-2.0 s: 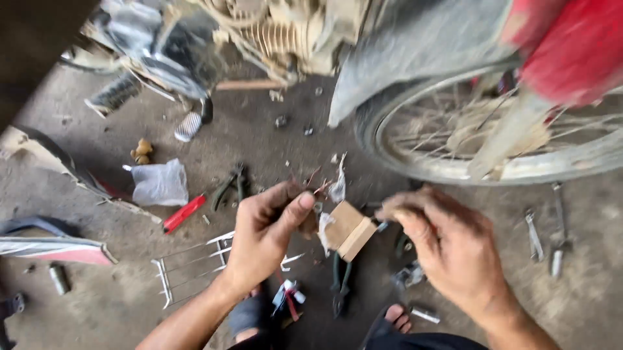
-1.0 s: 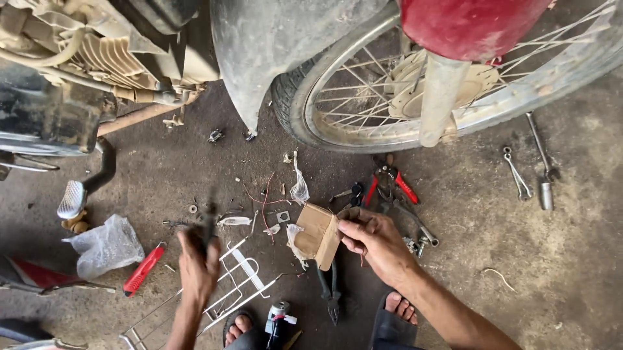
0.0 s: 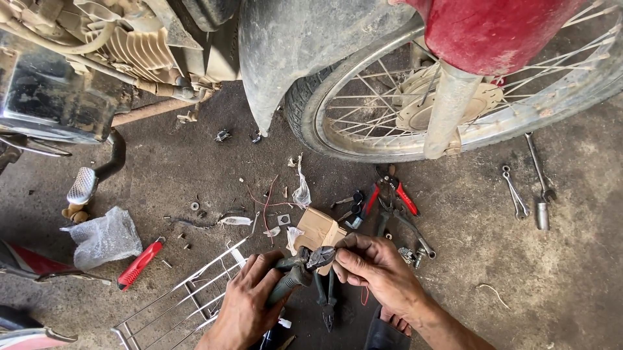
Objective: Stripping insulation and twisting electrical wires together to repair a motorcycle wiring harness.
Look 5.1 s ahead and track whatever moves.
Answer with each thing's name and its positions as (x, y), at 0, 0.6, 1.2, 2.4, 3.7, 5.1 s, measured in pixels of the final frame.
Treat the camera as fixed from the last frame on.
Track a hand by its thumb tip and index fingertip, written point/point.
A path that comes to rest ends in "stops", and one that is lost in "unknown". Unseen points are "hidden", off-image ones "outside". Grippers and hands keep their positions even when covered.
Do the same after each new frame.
green-handled cutting pliers: (299, 268) (189, 210) (185, 219) stops
long orange-red wire: (364, 292) (334, 280) (328, 181) hidden hidden hidden
left hand: (293, 286)/(289, 272) (208, 217)/(193, 204) (308, 219)/(325, 213) outside outside unknown
right hand: (339, 257)/(331, 261) (339, 244)/(325, 242) (353, 185)/(343, 167) outside outside outside

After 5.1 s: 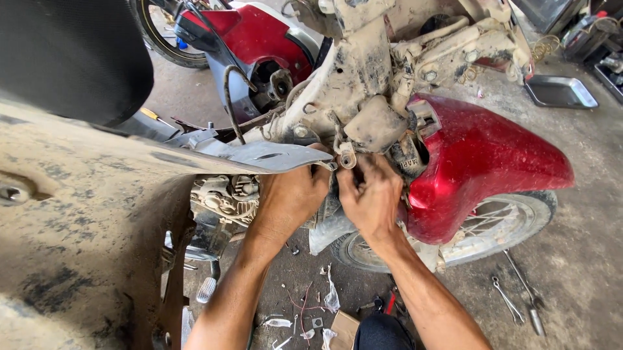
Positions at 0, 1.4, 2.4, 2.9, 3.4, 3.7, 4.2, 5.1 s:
left hand: (323, 164)/(331, 160) (331, 161)/(332, 157) (328, 158)/(332, 160) (338, 159)/(333, 179) (330, 166)/(330, 167) (327, 158)/(327, 153) (332, 158)/(327, 172) (323, 162)/(325, 153)
right hand: (346, 163)/(347, 171) (353, 164)/(353, 169) (350, 161)/(359, 174) (355, 169)/(353, 161) (353, 167)/(348, 164) (355, 165)/(355, 162) (351, 155)/(350, 173) (350, 165)/(349, 161)

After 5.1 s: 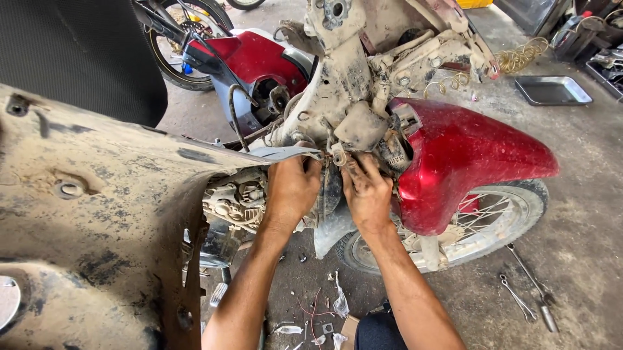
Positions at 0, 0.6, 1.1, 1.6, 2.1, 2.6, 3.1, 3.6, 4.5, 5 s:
left hand: (317, 165)/(320, 158) (322, 167)/(323, 175) (324, 168)/(323, 178) (324, 165)/(326, 174) (325, 162)/(321, 175) (325, 161)/(322, 176) (327, 162)/(322, 178) stops
right hand: (345, 169)/(343, 165) (339, 167)/(340, 167) (342, 157)/(341, 166) (344, 166)/(352, 158) (346, 166)/(349, 170) (350, 172)/(351, 170) (344, 172)/(347, 172) (347, 169)/(351, 160) (346, 162)/(341, 174) (355, 181)/(352, 171)

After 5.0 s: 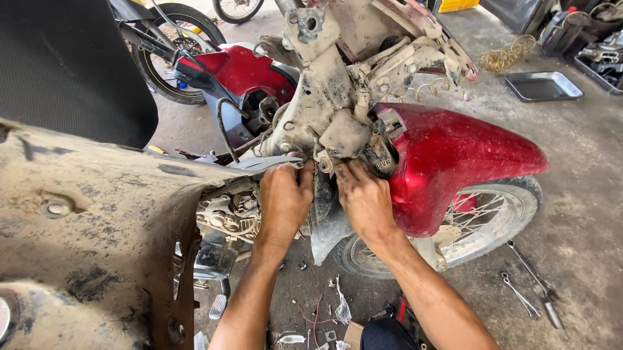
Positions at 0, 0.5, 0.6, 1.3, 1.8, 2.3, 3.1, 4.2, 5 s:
left hand: (311, 169)/(308, 187) (316, 172)/(315, 181) (315, 173)/(315, 181) (316, 175)/(312, 184) (316, 175)/(313, 179) (314, 173)/(313, 179) (309, 166)/(314, 168) (312, 173)/(312, 178) (343, 212)/(344, 204)
right hand: (345, 184)/(341, 174) (334, 162)/(329, 178) (332, 161)/(330, 181) (328, 170)/(330, 164) (329, 177)/(326, 173) (334, 176)/(338, 171) (335, 178)/(333, 169) (333, 174)/(336, 167) (329, 171)/(331, 181)

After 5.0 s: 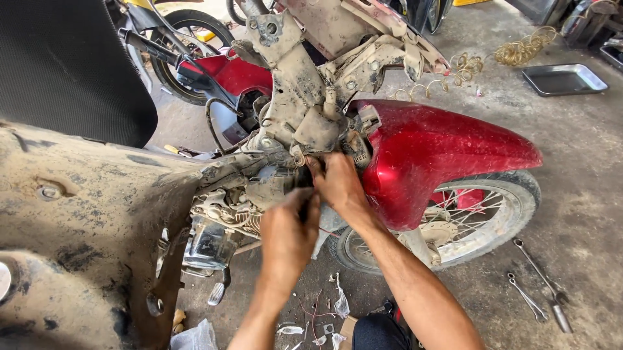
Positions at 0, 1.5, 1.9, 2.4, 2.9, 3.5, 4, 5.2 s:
left hand: (311, 202)/(314, 196) (306, 177)/(293, 168) (296, 168)/(287, 164) (285, 162)/(279, 165) (280, 161)/(277, 167) (284, 160)/(284, 159) (286, 163)/(286, 161) (291, 166)/(286, 167)
right hand: (308, 165)/(311, 175) (310, 156)/(307, 159) (310, 158)/(307, 163) (310, 160)/(313, 168) (308, 158)/(306, 160) (303, 178)/(300, 168) (297, 174)/(295, 162) (305, 179)/(306, 163)

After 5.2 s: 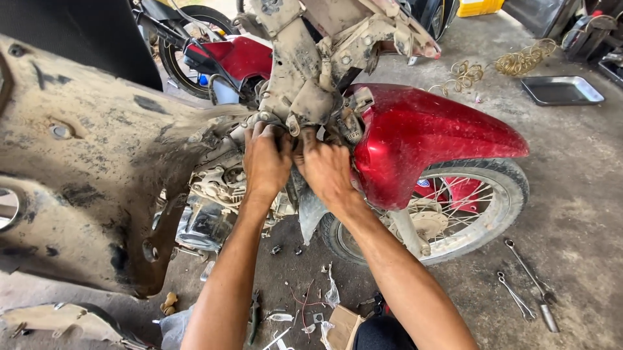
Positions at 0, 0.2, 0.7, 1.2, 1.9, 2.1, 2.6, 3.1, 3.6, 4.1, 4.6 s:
short thin red wire: (304, 304) (304, 304) (304, 304) (304, 304) (304, 304) (305, 303) (312, 270) (279, 303) (327, 272) (346, 281) hidden
left hand: (292, 141)/(286, 143) (290, 136)/(288, 138) (285, 129)/(283, 131) (275, 204)/(275, 201) (298, 282)/(296, 285) (303, 297)/(302, 296) (250, 322)/(260, 321) (267, 313)/(272, 309) (243, 332)/(232, 321) outside outside
right hand: (304, 157)/(306, 142) (304, 148)/(303, 142) (312, 149)/(303, 133) (310, 246)/(340, 264) (335, 327)/(340, 320) (314, 305)/(315, 290) (316, 268)/(314, 266) (266, 315)/(263, 300) (318, 272)/(315, 264) (336, 282)/(336, 278) (413, 298)/(418, 287)

